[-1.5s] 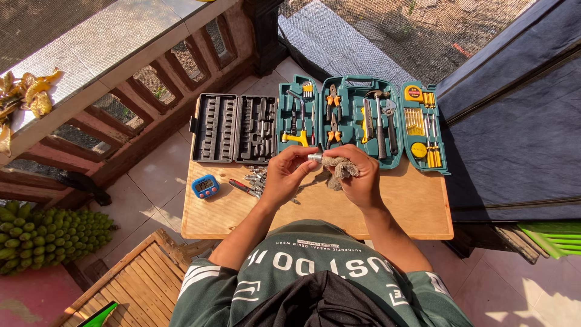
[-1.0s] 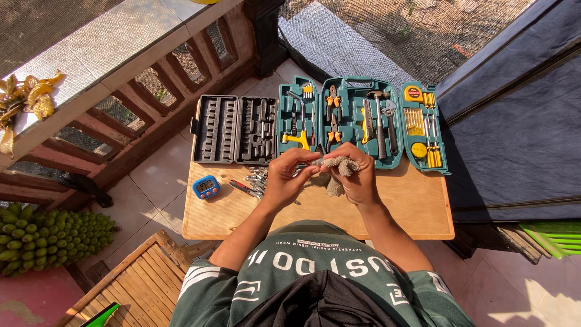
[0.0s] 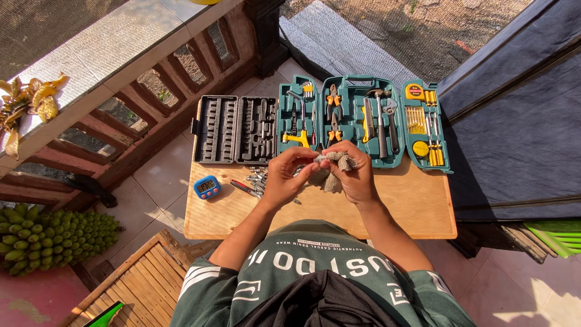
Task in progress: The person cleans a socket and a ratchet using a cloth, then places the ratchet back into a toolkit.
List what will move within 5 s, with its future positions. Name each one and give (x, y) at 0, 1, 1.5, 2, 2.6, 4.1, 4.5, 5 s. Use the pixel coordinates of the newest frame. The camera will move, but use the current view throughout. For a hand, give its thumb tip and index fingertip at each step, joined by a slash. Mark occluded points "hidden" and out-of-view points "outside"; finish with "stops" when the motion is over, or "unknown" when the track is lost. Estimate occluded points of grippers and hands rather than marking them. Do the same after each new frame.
grey-brown cloth: (340, 165) (331, 165) (326, 166) (329, 166) (329, 165) (328, 158) stops
chrome socket: (320, 159) (306, 156) (302, 156) (304, 156) (304, 156) (231, 125) (237, 132) (244, 140)
left hand: (315, 166)/(315, 155) (309, 164)/(308, 155) (303, 159)/(307, 152) (306, 164)/(307, 153) (305, 167)/(305, 157) (237, 131)/(232, 119) (243, 138)/(245, 125) (244, 139)/(247, 130)
right hand: (323, 163)/(324, 155) (316, 161)/(316, 155) (309, 167)/(312, 154) (311, 165)/(316, 151) (313, 167)/(322, 143) (315, 160)/(316, 147) stops

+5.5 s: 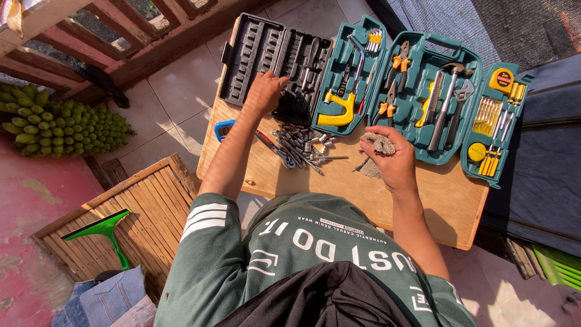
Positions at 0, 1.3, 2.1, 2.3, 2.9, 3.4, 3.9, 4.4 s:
grey-brown cloth: (379, 146) (400, 146) (377, 163) (392, 169) (395, 169) (397, 168) (368, 148) (363, 158)
chrome socket: hidden (335, 129) (365, 136) (364, 135) (372, 153) (372, 151) hidden hidden
left hand: (276, 89)/(286, 80) (336, 135)/(334, 124) (362, 142)/(352, 125) (353, 137)/(350, 121) (366, 155)/(367, 144) (360, 151)/(364, 146) (355, 141)/(354, 130) (354, 136)/(362, 131)
right hand: (361, 144)/(366, 129) (389, 139)/(401, 122) (370, 150)/(378, 131) (381, 153)/(386, 145) (379, 158)/(391, 150) (381, 155)/(387, 145) (360, 156)/(373, 129) (363, 154)/(365, 136)

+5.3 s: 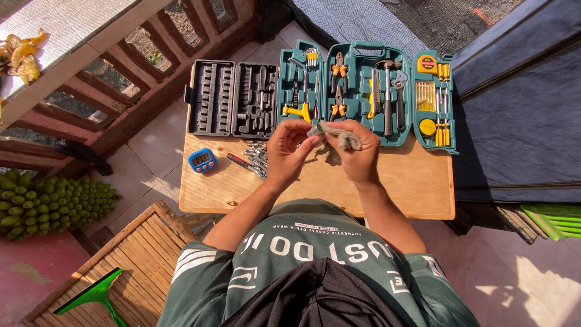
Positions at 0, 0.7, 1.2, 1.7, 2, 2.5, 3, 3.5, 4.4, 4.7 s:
grey-brown cloth: (345, 142) (346, 143) (344, 146) (339, 151) (332, 155) (346, 144) (347, 144) (344, 145) (339, 147) (335, 147)
left hand: (315, 139)/(308, 126) (314, 143)/(307, 125) (312, 143)/(312, 130) (312, 141)/(315, 128) (313, 139)/(315, 126) (314, 145)/(317, 128) (318, 144)/(312, 110) (316, 143)/(316, 130) (313, 144)/(315, 135) (308, 139)/(308, 132)
right hand: (326, 133)/(327, 124) (328, 136)/(329, 132) (326, 140)/(336, 130) (320, 147)/(326, 134) (321, 149)/(323, 135) (328, 139)/(333, 130) (325, 141)/(337, 129) (322, 142)/(330, 131) (329, 138)/(333, 128) (321, 145)/(330, 136)

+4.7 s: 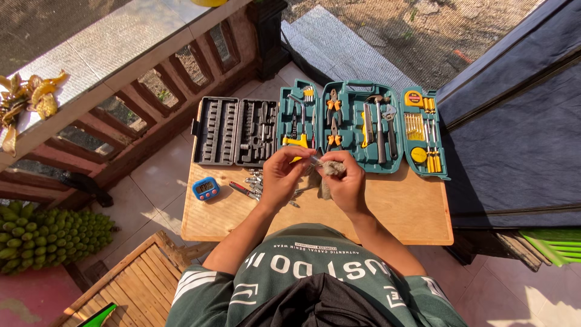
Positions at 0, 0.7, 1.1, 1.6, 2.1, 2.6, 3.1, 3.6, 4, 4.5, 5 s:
grey-brown cloth: (331, 171) (329, 165) (326, 164) (336, 159) (327, 166) (323, 169) (330, 163) (336, 167) stops
chrome socket: (315, 161) (312, 158) (312, 148) (316, 148) (310, 151) (311, 147) (311, 149) (305, 144) (322, 152) (320, 151) (316, 155)
left hand: (306, 163)/(306, 156) (309, 161)/(307, 147) (311, 150)/(314, 142) (313, 153)/(314, 140) (310, 152)/(311, 139) (311, 153)/(310, 140) (310, 154)/(310, 142) (308, 151)/(302, 132) (323, 164)/(322, 150) (316, 158)/(317, 149) (311, 152)/(312, 153)
right hand: (319, 169)/(326, 161) (317, 163)/(320, 155) (317, 160)/(317, 149) (322, 153)/(327, 147) (317, 160)/(322, 155) (318, 161)/(321, 157) (317, 161)/(321, 151) (325, 160)/(330, 155) (324, 157)/(329, 150) (320, 160)/(326, 149) (318, 163)/(321, 151)

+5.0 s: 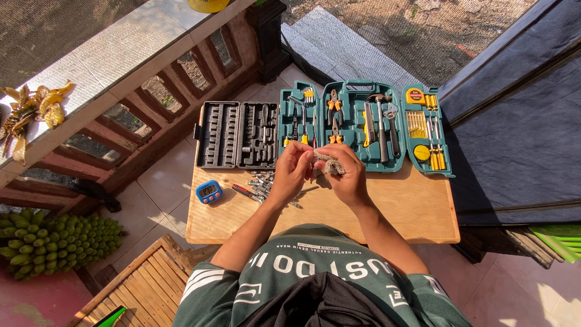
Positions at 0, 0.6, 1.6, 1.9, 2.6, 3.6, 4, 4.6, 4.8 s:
left hand: (310, 152)/(311, 153) (315, 156)/(315, 157) (318, 163)/(322, 159) (314, 159)/(317, 157) (317, 164)/(318, 160) stops
right hand: (317, 163)/(319, 150) (323, 163)/(322, 155) (322, 165)/(324, 150) (334, 168)/(321, 152) (320, 165)/(322, 151) (320, 166)/(323, 153) (322, 166)/(324, 151) (328, 161)/(331, 152) (328, 161)/(330, 152)

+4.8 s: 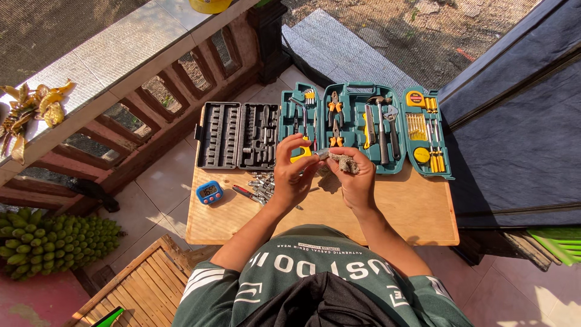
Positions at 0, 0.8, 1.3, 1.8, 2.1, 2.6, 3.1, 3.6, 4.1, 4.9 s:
grey-brown cloth: (344, 164) (337, 173) (342, 170) (336, 174) (333, 172) (337, 175) (342, 178) (337, 178) (343, 173) (334, 184)
chrome socket: (322, 154) (324, 165) (321, 157) (320, 156) (317, 155) (324, 166) (319, 174) (315, 171) (319, 172) (314, 172)
left hand: (322, 163)/(318, 159) (321, 172)/(319, 167) (318, 165)/(319, 159) (316, 162)/(323, 149) (312, 159)/(325, 155) (322, 171)/(324, 158) (322, 178)/(319, 171) (318, 176)/(315, 168) (319, 178)/(317, 172) (315, 174)/(313, 169)
right hand: (330, 161)/(331, 153) (327, 172)/(326, 157) (322, 168)/(329, 160) (323, 165)/(329, 158) (327, 168)/(328, 158) (335, 173)/(330, 160) (327, 178)/(330, 171) (324, 175)/(326, 165) (328, 170)/(333, 162) (330, 179)/(326, 176)

